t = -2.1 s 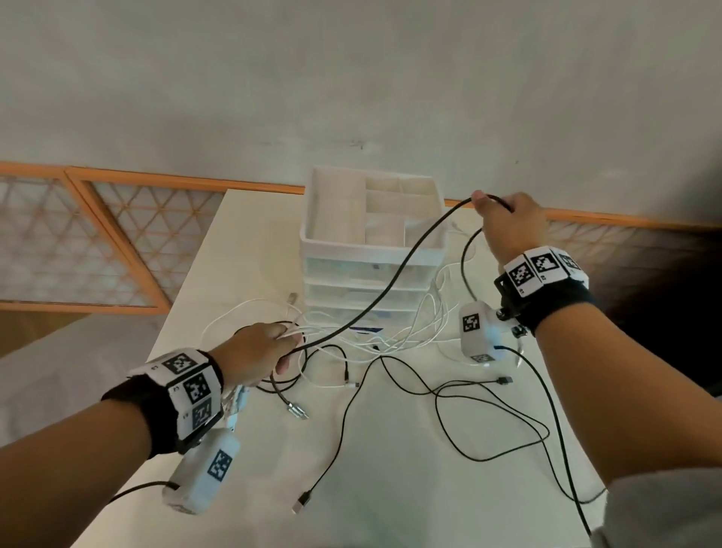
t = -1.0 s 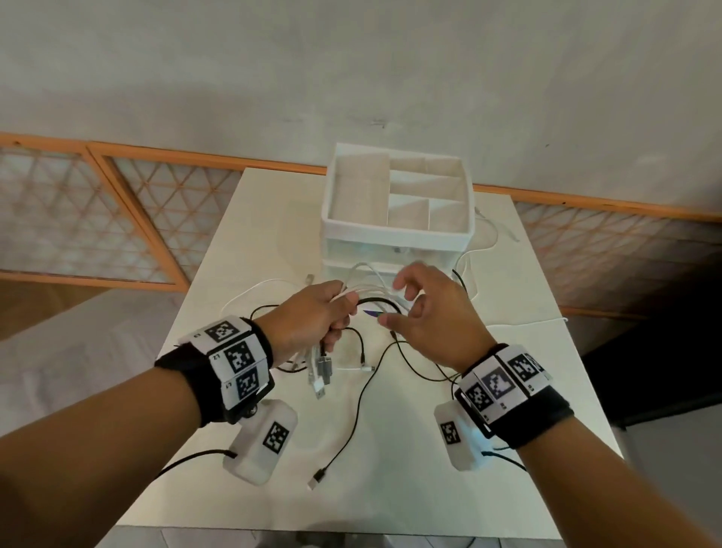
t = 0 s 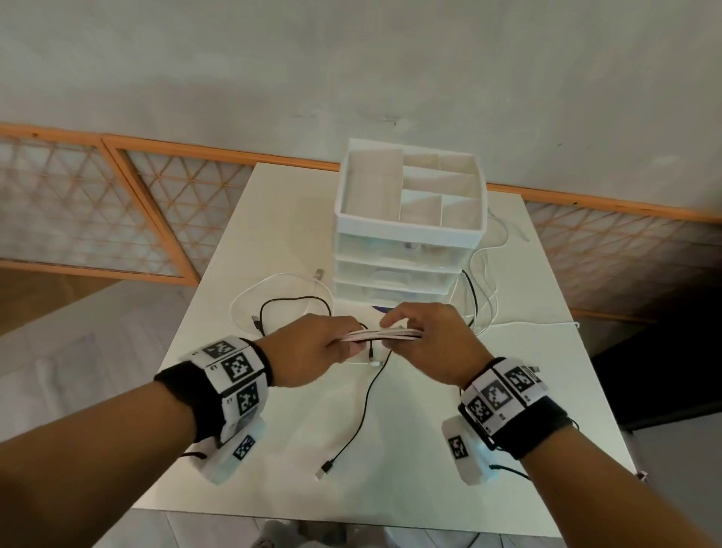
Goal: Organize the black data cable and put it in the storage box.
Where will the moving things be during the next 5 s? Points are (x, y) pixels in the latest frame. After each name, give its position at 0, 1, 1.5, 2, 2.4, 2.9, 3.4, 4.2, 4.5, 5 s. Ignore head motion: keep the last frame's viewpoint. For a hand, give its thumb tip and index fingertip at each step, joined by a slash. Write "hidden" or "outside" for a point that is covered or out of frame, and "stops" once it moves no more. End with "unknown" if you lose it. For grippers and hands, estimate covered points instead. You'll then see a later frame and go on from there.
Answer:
bundle of black and white cables: (375, 334) (357, 322) (381, 337) (380, 334) (377, 335) (375, 343) (378, 356) (375, 319) (391, 315) (403, 311)
long thin black cable: (367, 401) (367, 401) (367, 401) (367, 401) (452, 376) (448, 380) (444, 385) (430, 270) (459, 257) (477, 360)
left hand: (358, 345)/(354, 350) (353, 294)/(352, 319) (389, 307)/(363, 347) (329, 330)/(315, 351) (338, 333)/(325, 351) (338, 334)/(329, 356) (332, 354)/(328, 375) (324, 283)/(309, 311) (346, 279)/(334, 310) (353, 290)/(327, 309)
right hand: (384, 342)/(381, 330) (351, 328)/(347, 321) (372, 350)/(367, 346) (446, 359)/(436, 325) (359, 407)/(356, 409) (378, 421)/(361, 411) (361, 416)/(346, 408) (514, 242)/(519, 243) (546, 198)/(533, 198) (500, 321)/(493, 319)

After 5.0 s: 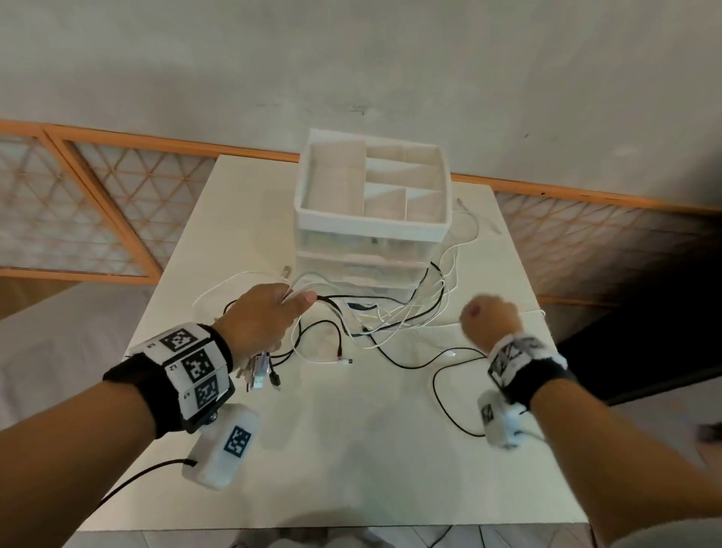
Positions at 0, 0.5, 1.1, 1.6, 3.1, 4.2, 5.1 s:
bundle of black and white cables: (367, 310) (361, 313) (314, 308) (341, 320) (312, 341) (315, 332) (316, 288)
long thin black cable: (434, 362) (383, 355) (312, 414) (352, 285) hidden hidden hidden
short thin black cable: (316, 323) (316, 323) (316, 323) (316, 323) (316, 323) (279, 393) (334, 276)
left hand: (314, 289)/(287, 311) (309, 308)/(307, 320) (312, 298)/(301, 324) (276, 296)/(246, 317) (304, 342)/(295, 353) (245, 338)/(236, 346) (268, 275)/(266, 282)
right hand: (468, 314)/(462, 312) (408, 362)/(414, 368) (329, 289)/(336, 302) (449, 243)/(454, 270) (293, 384)/(295, 326) (281, 394)/(284, 393) (377, 249)/(362, 247)

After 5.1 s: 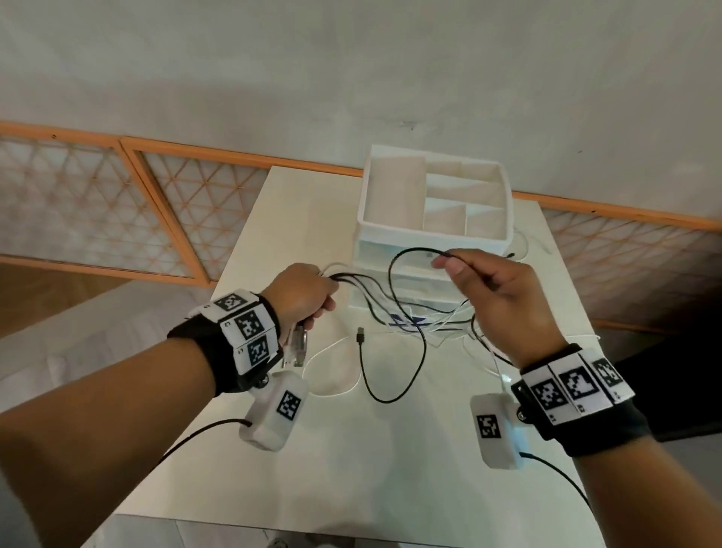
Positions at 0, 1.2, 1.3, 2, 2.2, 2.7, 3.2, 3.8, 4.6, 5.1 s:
bundle of black and white cables: (378, 299) (418, 309) (417, 313) (402, 300) (407, 303) (402, 341) (408, 329) (389, 305) (425, 320) (434, 318)
short thin black cable: (395, 288) (428, 299) (434, 297) (386, 340) (421, 288) hidden hidden hidden hidden hidden
white cable: (333, 393) (333, 393) (333, 393) (333, 393) (333, 393) (333, 393) (333, 393) (403, 303) (452, 255) hidden
left hand: (332, 284)/(331, 291) (391, 303)/(376, 311) (368, 304)/(354, 313) (398, 298)/(391, 311) (387, 296)/(381, 314) (400, 316)/(393, 348) (346, 330)/(330, 349) (389, 306)/(385, 327) (362, 308)/(336, 329) (372, 297)/(345, 315)
right hand: (449, 265)/(434, 262) (485, 262)/(473, 254) (534, 246)/(521, 239) (413, 311)/(412, 301) (448, 288)/(444, 297) (389, 360)/(401, 358) (382, 418)/(348, 385) (415, 291)/(432, 325) (551, 177)/(542, 184) (526, 311)/(501, 280)

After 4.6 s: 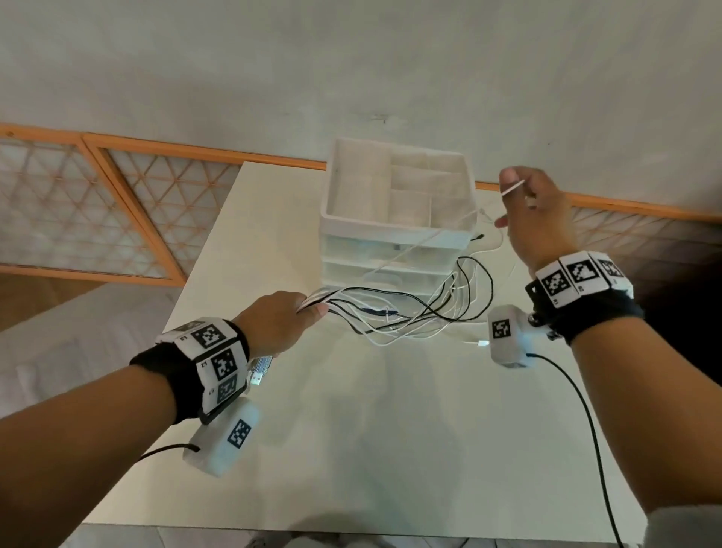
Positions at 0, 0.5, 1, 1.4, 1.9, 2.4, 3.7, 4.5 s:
bundle of black and white cables: (389, 313) (397, 311) (380, 329) (345, 364) (346, 338) (344, 322) (351, 310) (354, 331)
left hand: (326, 302)/(300, 325) (335, 291)/(307, 310) (349, 333)/(341, 350) (348, 370)/(347, 374) (347, 338)/(346, 340) (324, 256)/(354, 330) (331, 273)/(354, 302) (322, 256)/(306, 266)
right hand: (506, 167)/(500, 174) (492, 301)/(468, 271) (396, 337)/(402, 335) (336, 380)/(319, 317) (356, 361)/(337, 330) (342, 335)/(326, 314) (348, 313)/(338, 289) (357, 336)/(357, 336)

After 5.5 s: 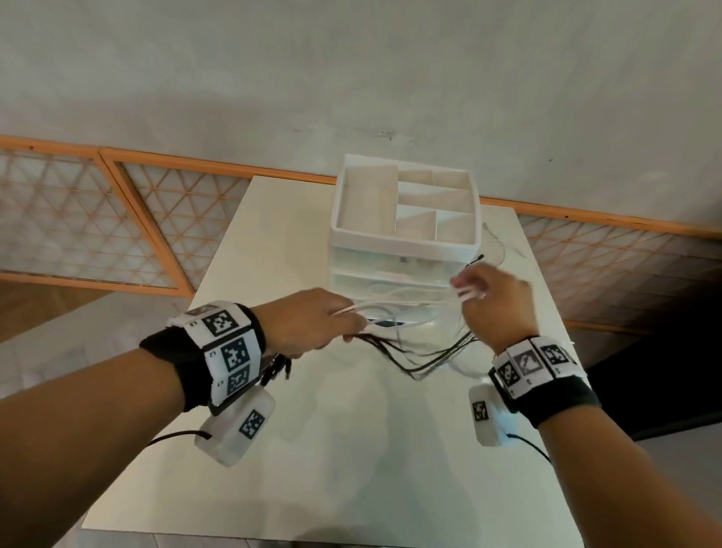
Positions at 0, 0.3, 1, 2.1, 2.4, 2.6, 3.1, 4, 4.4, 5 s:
bundle of black and white cables: (400, 333) (399, 301) (409, 292) (391, 348) (393, 323) (397, 326) (361, 355) (323, 338) (325, 312) (374, 277)
left hand: (369, 316)/(345, 339) (352, 254)/(354, 282) (357, 230)/(367, 259) (329, 247)/(305, 279) (308, 218)/(294, 256) (332, 225)/(317, 264) (333, 299)/(308, 332) (261, 266)/(234, 289) (319, 284)/(319, 309) (296, 230)/(323, 251)
right hand: (466, 293)/(453, 285) (467, 326)/(464, 332) (483, 328)/(477, 305) (564, 284)/(546, 261) (531, 374)/(514, 357) (488, 393)/(478, 380) (371, 385)/(393, 391) (456, 415)/(469, 366) (324, 323)/(332, 314) (480, 318)/(482, 309)

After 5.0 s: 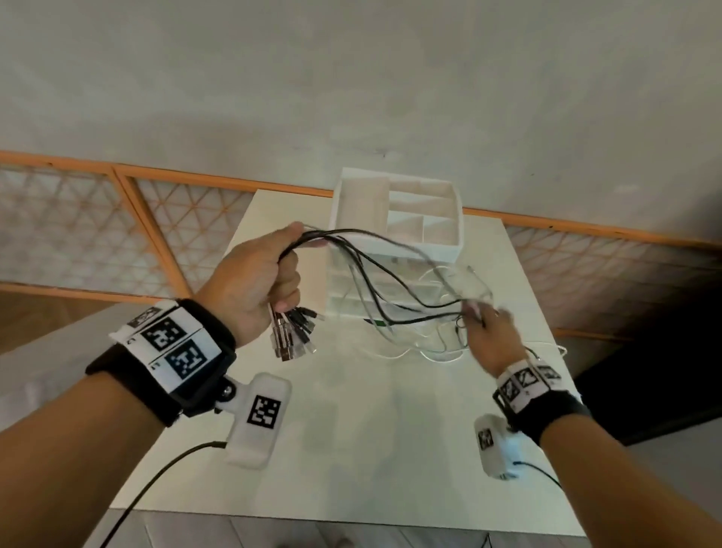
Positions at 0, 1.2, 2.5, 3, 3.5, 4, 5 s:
bundle of black and white cables: (367, 271) (346, 316) (359, 309) (354, 286) (379, 264) (360, 247) (378, 256)
left hand: (299, 225)/(322, 242) (285, 270)/(281, 307) (280, 311)/(277, 355) (352, 235)/(381, 280) (363, 211)/(336, 255) (310, 169)/(287, 211) (342, 190)/(319, 231)
right hand: (463, 311)/(466, 304) (417, 285)/(432, 292) (427, 278)/(425, 289) (380, 249)/(382, 269) (390, 313)/(404, 321) (427, 331)/(444, 350) (446, 354)/(442, 355)

